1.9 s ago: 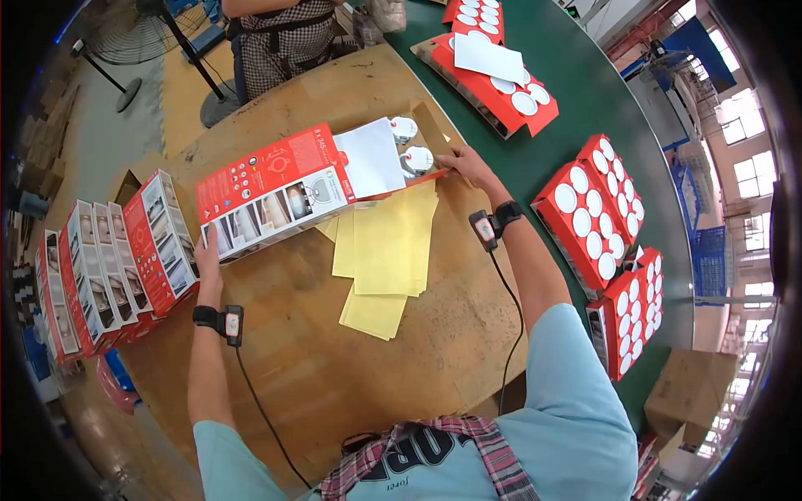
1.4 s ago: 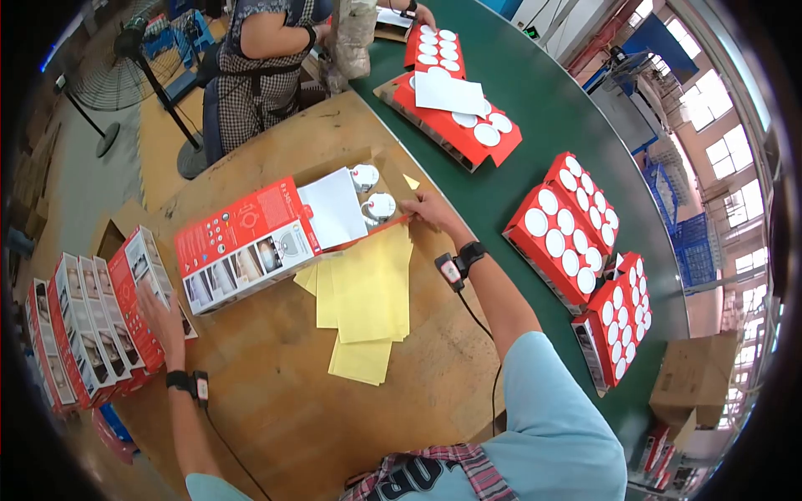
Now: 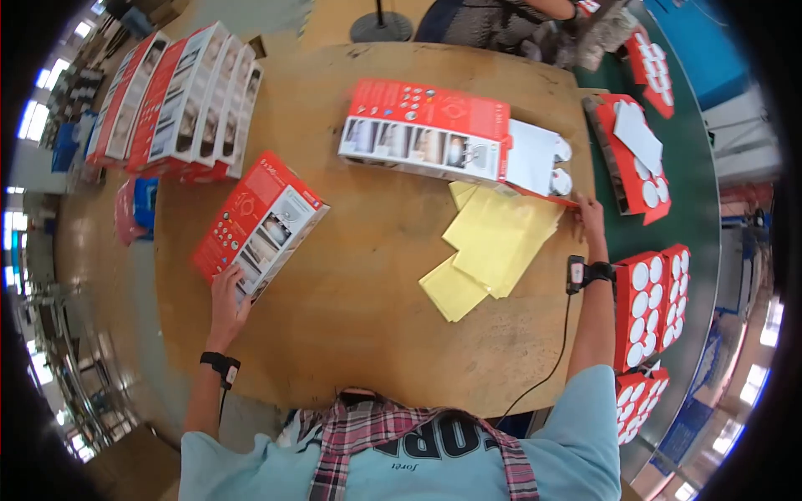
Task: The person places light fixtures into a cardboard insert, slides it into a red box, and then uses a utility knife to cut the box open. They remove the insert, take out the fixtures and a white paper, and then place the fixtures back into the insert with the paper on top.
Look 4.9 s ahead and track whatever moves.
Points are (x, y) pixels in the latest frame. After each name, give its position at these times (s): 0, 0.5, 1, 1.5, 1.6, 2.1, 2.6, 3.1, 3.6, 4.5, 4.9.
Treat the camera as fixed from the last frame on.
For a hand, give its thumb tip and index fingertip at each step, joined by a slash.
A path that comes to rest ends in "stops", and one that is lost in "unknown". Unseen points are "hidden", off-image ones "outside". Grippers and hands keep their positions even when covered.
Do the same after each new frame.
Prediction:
red Xanlite box: (261, 228) (267, 241) (262, 288) (255, 320) (244, 320) (221, 344) (229, 368) (236, 374) (244, 381) (247, 386) (248, 387)
red utility knife: hidden hidden (367, 270) (323, 313) (315, 315) (304, 355) (327, 372) (313, 394) (278, 407) stops
left hand: (244, 296)/(241, 272) (269, 178)/(254, 165) (275, 232)/(259, 214) (258, 262)/(251, 247) (235, 267)/(236, 239) (203, 361)/(167, 306) (215, 371)/(187, 332) (234, 380)/(191, 331) (250, 386)/(214, 348) (257, 392)/(217, 355) (254, 392)/(217, 355)
right hand: (577, 194)/(575, 199) (525, 219)/(510, 218) (349, 274)/(363, 261) (302, 319)/(315, 297) (292, 320)/(302, 292) (273, 352)/(256, 310) (316, 358)/(313, 324) (298, 389)/(297, 360) (269, 409)/(266, 387) (274, 412)/(271, 388) (275, 415)/(274, 393)

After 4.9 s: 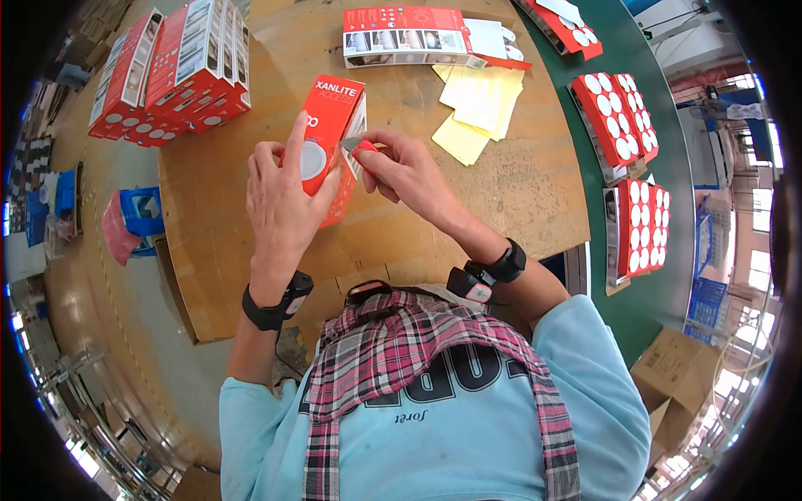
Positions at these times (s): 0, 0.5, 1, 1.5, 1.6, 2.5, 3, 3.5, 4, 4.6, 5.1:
red Xanlite box: (330, 148) (329, 150) (338, 157) (365, 166) (356, 150) (333, 72) (342, 71) (338, 65) (335, 68) (337, 69) (348, 72)
red utility knife: (365, 154) (366, 155) hidden hidden hidden (360, 69) (410, 37) (391, 75) (369, 75) (371, 77) (374, 80)
left hand: (330, 172)/(301, 116) (335, 177)/(304, 119) (321, 165)/(298, 112) (373, 130)/(361, 85) (362, 127)/(347, 83) (317, 79)/(304, 53) (326, 85)/(307, 49) (345, 91)/(306, 46) (344, 93)/(306, 50) (352, 88)/(308, 50) (354, 97)/(317, 49)
right hand: (365, 153)/(354, 153) (364, 156)/(355, 161) (340, 150)/(334, 156) (327, 117)/(319, 129) (333, 124)/(329, 136) (356, 68)/(354, 78) (401, 25)/(399, 33) (379, 64)/(366, 78) (365, 72)/(359, 84) (370, 75)/(362, 89) (373, 78)/(364, 92)

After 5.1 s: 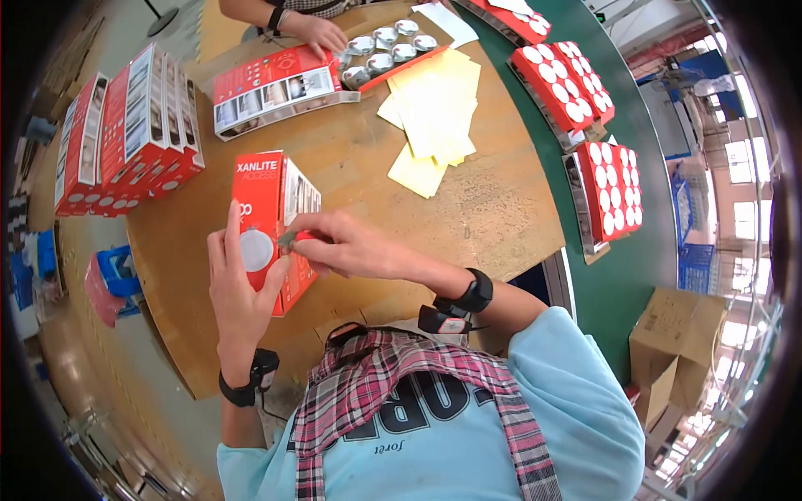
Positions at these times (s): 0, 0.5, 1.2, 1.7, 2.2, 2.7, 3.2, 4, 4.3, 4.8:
red Xanlite box: (273, 228) (277, 229) (272, 223) (272, 225) (266, 223) (269, 227) (274, 230) (288, 237) (289, 239) (297, 246)
red utility knife: (302, 239) (360, 161) (345, 187) (311, 223) (307, 227) (306, 231) (313, 237) (325, 246) (325, 254) (345, 241)
left hand: (283, 258)/(235, 202) (257, 265)/(226, 212) (267, 263)/(222, 221) (282, 261)/(236, 211) (287, 258)/(234, 210) (291, 261)/(240, 212) (307, 270)/(247, 217) (321, 276)/(259, 221) (321, 279)/(258, 222) (312, 277)/(261, 223)
right hand: (298, 244)/(293, 251) (354, 168)/(339, 164) (330, 183)/(313, 186) (302, 232)/(290, 232) (298, 235)/(293, 236) (301, 240)/(299, 247) (306, 247)/(309, 255) (317, 255)/(319, 263) (318, 264)/(318, 271) (335, 241)/(333, 247)

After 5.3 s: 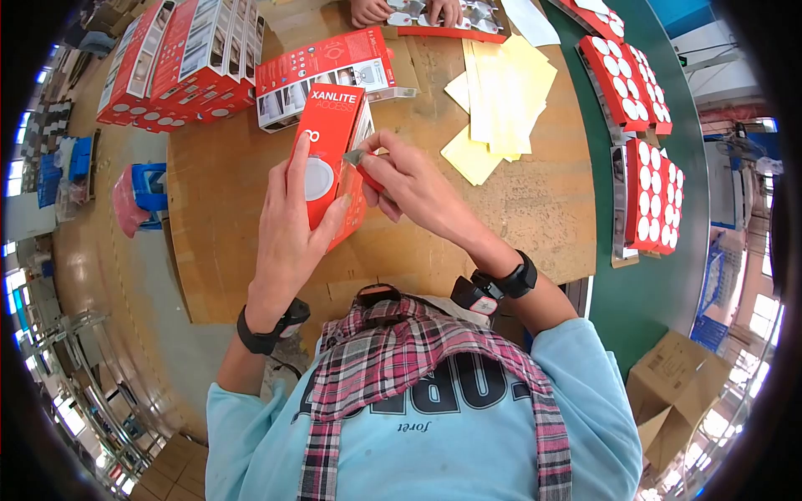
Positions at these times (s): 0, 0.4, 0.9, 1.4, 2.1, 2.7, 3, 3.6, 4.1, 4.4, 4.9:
red Xanlite box: (332, 160) (333, 163) (336, 169) (343, 174) (342, 178) (340, 185) (341, 187) (338, 189) (356, 196) (352, 199) (349, 203)
red utility knife: (368, 173) (371, 176) (370, 181) (364, 191) (367, 209) (361, 206) (357, 209) (359, 196) (375, 221) (375, 215) (409, 182)
left hand: (338, 197)/(305, 134) (340, 202)/(305, 138) (344, 210)/(309, 141) (353, 212)/(314, 145) (349, 213)/(311, 150) (343, 220)/(312, 157) (344, 220)/(312, 159) (333, 209)/(301, 164) (335, 208)/(316, 167) (351, 219)/(322, 166) (330, 222)/(312, 168)
right hand: (368, 160)/(368, 168) (370, 161)/(366, 169) (368, 168)/(366, 178) (363, 183)/(362, 188) (364, 197)/(364, 210) (355, 191)/(358, 206) (354, 192)/(355, 198) (362, 183)/(364, 192) (371, 206)/(368, 214) (364, 204)/(364, 213) (394, 191)/(388, 181)

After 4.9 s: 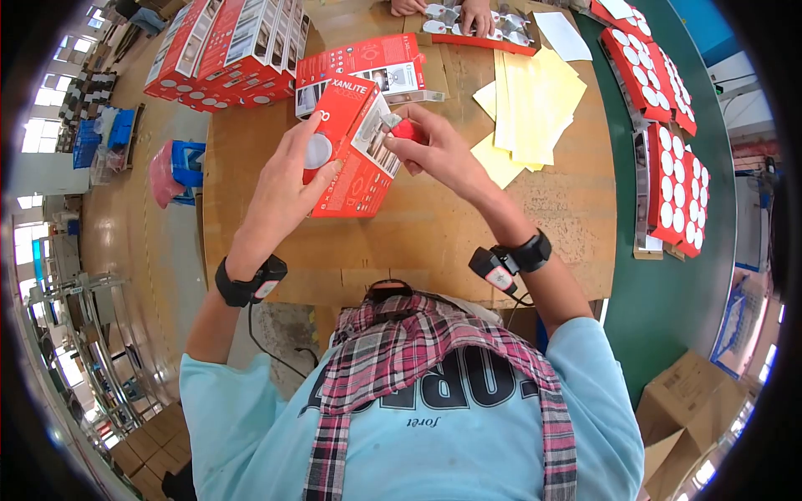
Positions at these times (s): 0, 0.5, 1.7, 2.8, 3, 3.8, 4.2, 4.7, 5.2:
red Xanlite box: (350, 148) (352, 154) (341, 166) (338, 173) (339, 175) (344, 184) (341, 185) (343, 186) (346, 190)
red utility knife: (403, 130) (394, 134) (369, 173) (355, 189) (353, 186) (379, 178) (373, 179) (377, 183) (381, 188)
left hand: (330, 163)/(319, 115) (335, 167)/(321, 120) (326, 176)/(317, 132) (314, 178)/(314, 140) (315, 182)/(314, 141) (342, 206)/(318, 147) (336, 205)/(316, 151) (339, 211)/(315, 155) (346, 222)/(320, 164)
right hand: (388, 135)/(386, 131) (362, 134)/(388, 110) (366, 175)/(359, 177) (351, 195)/(361, 209) (352, 190)/(358, 206) (347, 180)/(369, 167) (351, 180)/(362, 159) (339, 177)/(373, 166) (343, 189)/(377, 166)

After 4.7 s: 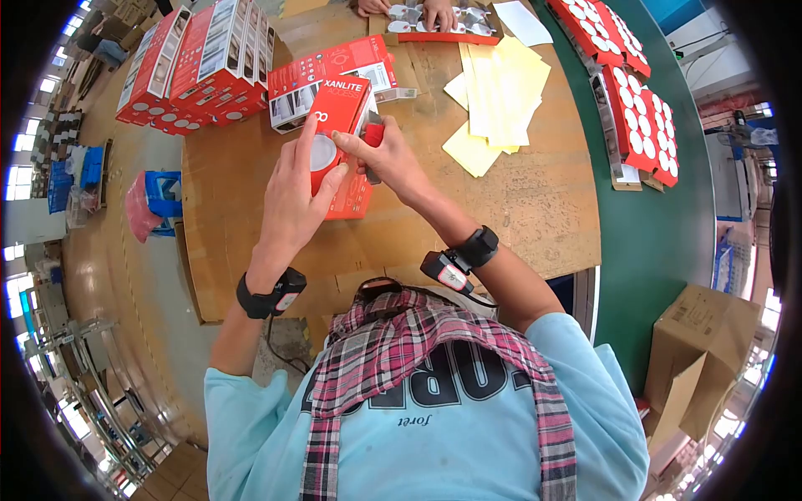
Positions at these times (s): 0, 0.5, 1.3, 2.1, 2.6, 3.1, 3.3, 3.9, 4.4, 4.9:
red Xanlite box: (341, 145) (345, 148) (341, 161) (344, 168) (341, 170) (339, 178) (351, 180) (327, 211) (358, 206) (398, 216)
red utility knife: (372, 140) (376, 146) (369, 147) (408, 195) (380, 162) (375, 171) (395, 174) (376, 220) (434, 183) (477, 157)
red and brown cardboard insert with light fixtures: hidden hidden hidden hidden hidden hidden (342, 169) (316, 177) (359, 166) (433, 163)
left hand: (341, 168)/(312, 117) (349, 177)/(318, 122) (320, 169)/(311, 128) (345, 189)/(305, 130) (348, 182)/(305, 129) (342, 156)/(321, 106) (301, 117)/(312, 100) (255, 183)/(251, 163) (327, 82)/(338, 110) (395, 149)/(395, 122)
right hand: (338, 133)/(364, 130) (343, 145)/(367, 131) (337, 142)/(357, 136) (398, 172)/(398, 177) (362, 162)/(365, 143) (365, 169)/(366, 150) (379, 171)/(381, 151) (353, 221)/(360, 212) (388, 164)/(388, 134) (458, 150)/(466, 168)

